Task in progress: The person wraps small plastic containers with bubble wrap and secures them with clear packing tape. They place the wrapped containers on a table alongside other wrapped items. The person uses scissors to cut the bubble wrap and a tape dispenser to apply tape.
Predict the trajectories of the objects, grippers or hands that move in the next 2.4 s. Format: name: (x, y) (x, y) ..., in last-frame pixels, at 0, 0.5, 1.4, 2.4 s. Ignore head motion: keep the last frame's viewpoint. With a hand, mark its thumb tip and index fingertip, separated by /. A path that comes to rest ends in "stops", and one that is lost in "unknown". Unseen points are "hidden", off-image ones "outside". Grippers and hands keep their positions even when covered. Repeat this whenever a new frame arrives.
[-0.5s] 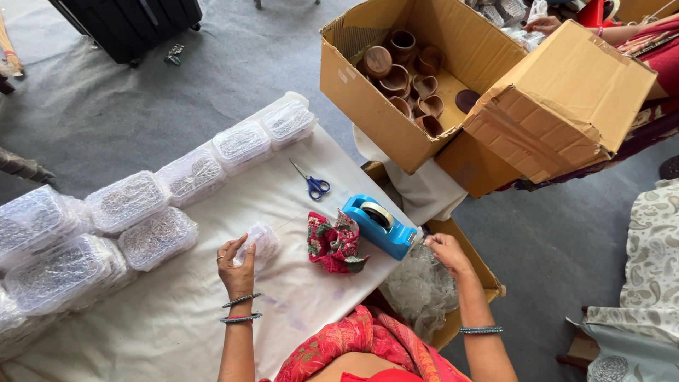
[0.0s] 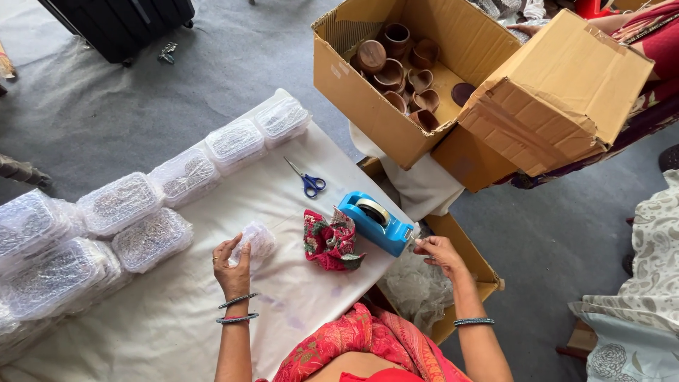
small bubble-wrapped container: (255, 242) (255, 243) (250, 248) (261, 262)
strip of clear tape: (414, 242) (426, 239) (294, 246) hidden
left hand: (250, 245)/(241, 234) (249, 245)/(241, 234) (254, 252)/(245, 242) (268, 256)/(261, 248)
right hand: (417, 239)/(419, 246) (427, 241)/(434, 243) (311, 269)/(297, 242) (272, 250)/(267, 230)

